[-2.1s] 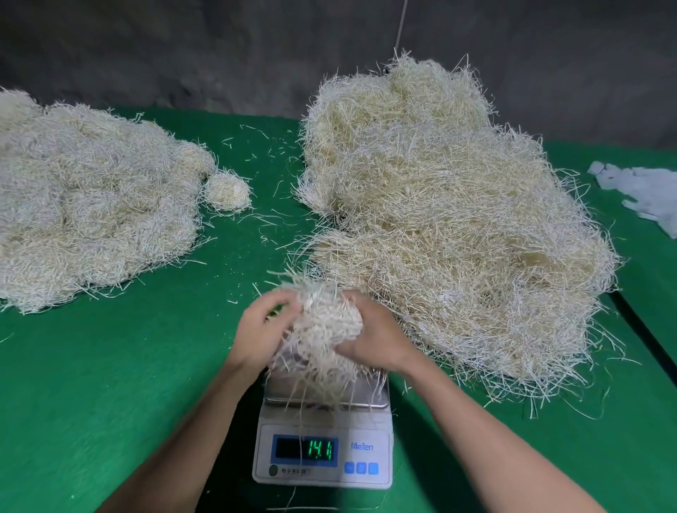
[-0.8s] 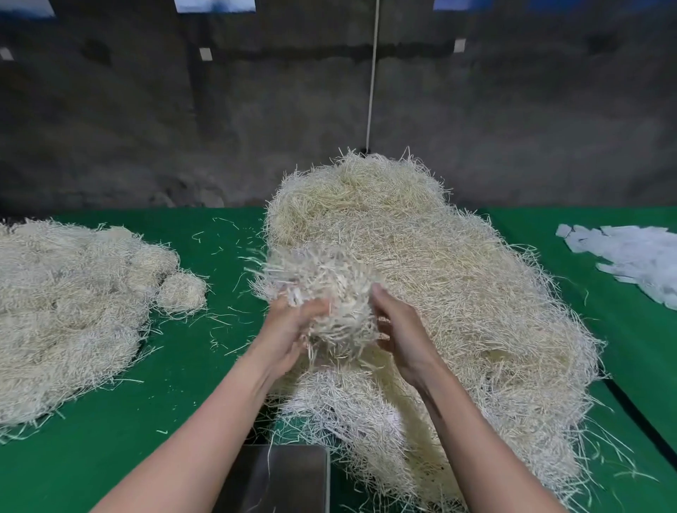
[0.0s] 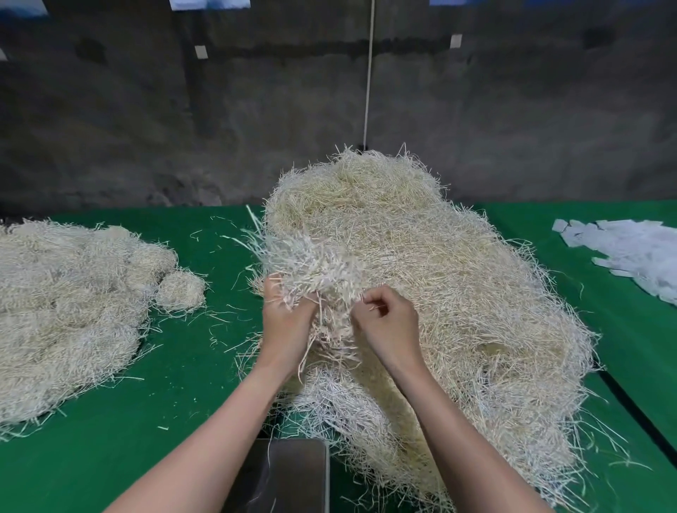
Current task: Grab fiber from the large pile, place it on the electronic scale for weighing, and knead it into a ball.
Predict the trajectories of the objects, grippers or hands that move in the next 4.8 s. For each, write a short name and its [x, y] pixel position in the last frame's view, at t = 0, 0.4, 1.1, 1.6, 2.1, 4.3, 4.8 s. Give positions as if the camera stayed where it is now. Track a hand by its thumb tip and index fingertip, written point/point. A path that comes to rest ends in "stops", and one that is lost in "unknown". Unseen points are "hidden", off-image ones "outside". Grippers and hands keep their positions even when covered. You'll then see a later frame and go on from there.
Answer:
weighed clump of pale fiber: [315, 288] [324, 308] [318, 292] [318, 302] [325, 304] [292, 303] [294, 296]
left hand: [327, 294]/[286, 266] [341, 294]/[309, 289] [331, 293]/[336, 300] [295, 299]/[304, 302] [312, 302]/[337, 312] [261, 370]/[281, 326] unknown
right hand: [357, 304]/[356, 306] [349, 303]/[350, 314] [333, 314]/[345, 280] [368, 322]/[377, 298] [353, 326]/[360, 297] [390, 294]/[394, 285] [394, 323]/[385, 305]

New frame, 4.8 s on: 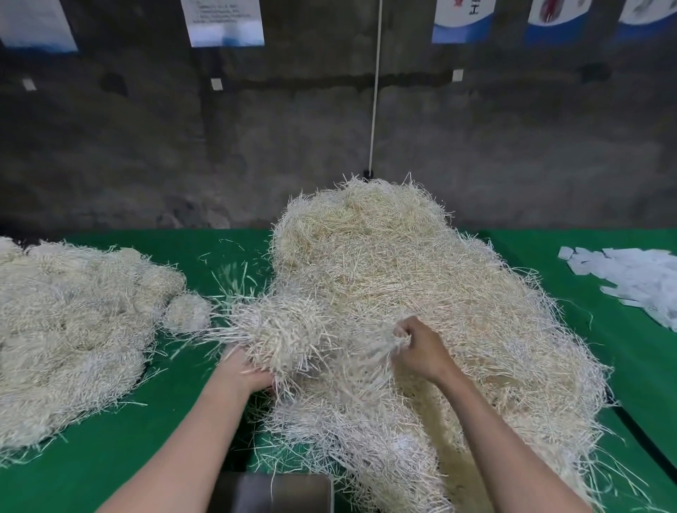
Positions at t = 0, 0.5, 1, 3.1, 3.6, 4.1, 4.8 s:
weighed clump of pale fiber: [301, 323] [302, 316] [303, 322] hidden [238, 503] outside outside
right hand: [400, 353]/[391, 335] [362, 363]/[358, 370] [387, 336]/[381, 335] unknown

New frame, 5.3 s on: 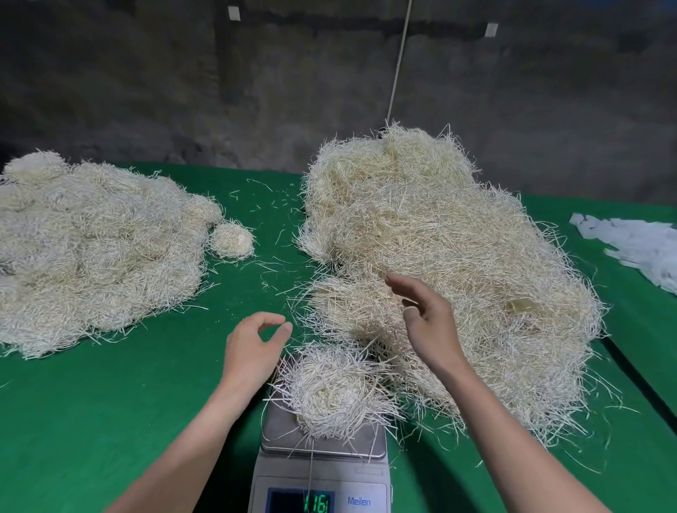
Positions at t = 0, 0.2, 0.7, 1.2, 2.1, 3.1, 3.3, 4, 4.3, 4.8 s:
weighed clump of pale fiber: [331, 391] [331, 391] [331, 391] [331, 391] [331, 391] [332, 269] [367, 267] [351, 251] [360, 268] [373, 267]
left hand: [288, 322]/[288, 320] [290, 315]/[290, 312] [299, 305]/[300, 302] [299, 304]/[301, 303] [308, 330]/[296, 320] [310, 233]/[340, 250] [349, 231]/[358, 250] [335, 248]/[349, 249] [348, 239]/[359, 256] [355, 216]/[348, 230]
right hand: [406, 310]/[386, 271] [402, 307]/[389, 256] [402, 286]/[388, 242] [395, 282]/[384, 252] [331, 365]/[330, 307] [315, 270]/[331, 230] [350, 236]/[352, 224] [345, 255]/[345, 262] [369, 243]/[361, 268] [383, 222]/[387, 209]

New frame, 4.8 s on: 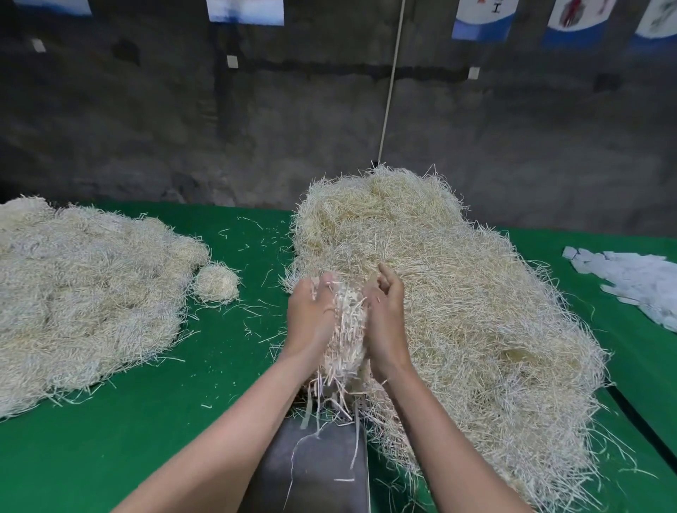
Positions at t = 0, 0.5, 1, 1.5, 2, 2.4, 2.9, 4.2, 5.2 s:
weighed clump of pale fiber: [345, 333] [336, 319] [350, 348] [343, 341] [324, 350] [355, 358] [346, 368] [343, 371] [347, 367]
left hand: [330, 271]/[326, 283] [313, 284]/[345, 294] [333, 330]/[343, 337] [356, 301]/[336, 296] [309, 319]/[322, 321] [329, 322]/[340, 341] [341, 295]/[345, 322] [325, 303]/[317, 308] [327, 319]/[338, 342]
right hand: [358, 279]/[365, 263] [343, 312]/[336, 314] [366, 304]/[356, 328] [357, 297]/[351, 276] [343, 330]/[336, 349] [373, 317]/[360, 330] [362, 311]/[349, 294] [362, 322]/[374, 298] [361, 327]/[361, 338]

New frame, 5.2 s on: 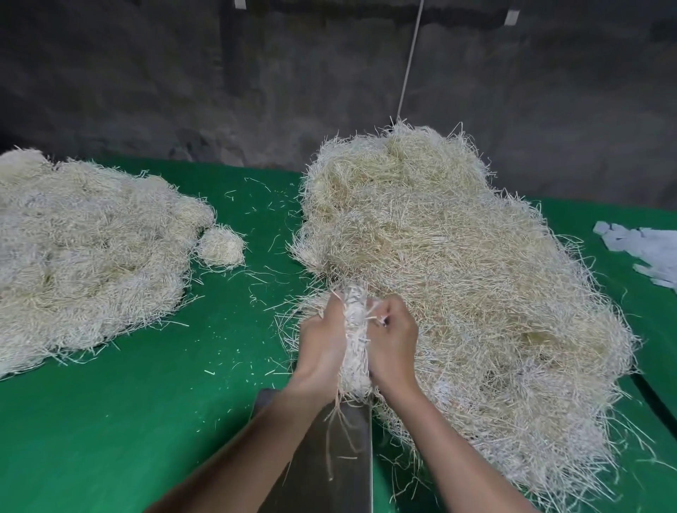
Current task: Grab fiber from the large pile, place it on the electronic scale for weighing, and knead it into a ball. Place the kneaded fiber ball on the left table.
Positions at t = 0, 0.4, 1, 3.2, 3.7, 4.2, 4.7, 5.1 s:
weighed clump of pale fiber: [354, 341] [368, 311] [338, 338] [157, 272] stops
small round fiber ball: [221, 246] [221, 246] [221, 246] hidden hidden [199, 238] stops
left hand: [334, 293]/[346, 318] [346, 277]/[347, 284] [323, 313]/[331, 319] unknown
right hand: [372, 303]/[371, 317] [393, 278]/[386, 284] [349, 308]/[337, 319] unknown

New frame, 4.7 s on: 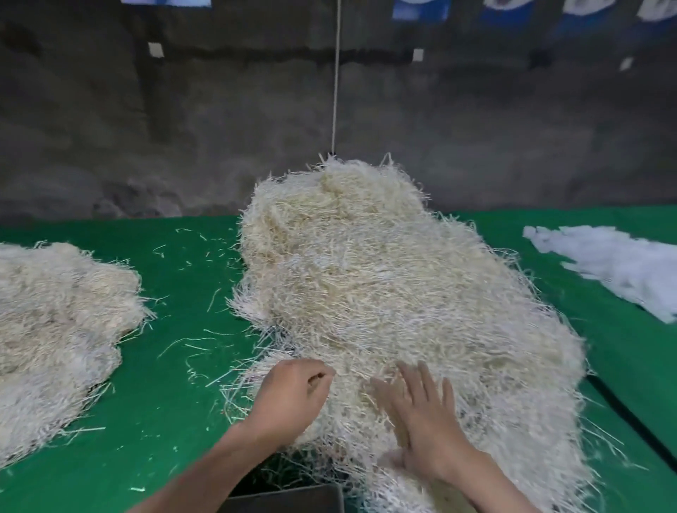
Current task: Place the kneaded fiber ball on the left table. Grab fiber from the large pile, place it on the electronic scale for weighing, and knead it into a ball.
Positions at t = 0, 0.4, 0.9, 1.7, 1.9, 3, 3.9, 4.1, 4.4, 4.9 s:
loose handful of pale fiber: hidden [390, 424] [440, 341] [356, 306] [382, 306] [349, 287] [369, 250] [368, 254] [347, 264] [345, 259]
left hand: [326, 371]/[324, 388] [371, 369]/[374, 354] [488, 350]/[395, 305] [376, 294]/[316, 288] [382, 271]/[355, 270] [360, 285]/[357, 274] [386, 253]/[390, 248] [417, 267]/[402, 266] [371, 279]/[323, 275] [363, 274]/[314, 269]
right hand: [374, 450]/[370, 370] [416, 416]/[400, 379] [422, 298]/[429, 273] [417, 375]/[423, 357] [395, 355]/[395, 344] [418, 341]/[421, 323] [406, 346]/[398, 315] [387, 328]/[386, 328] [403, 301]/[415, 305] [393, 307]/[422, 319]

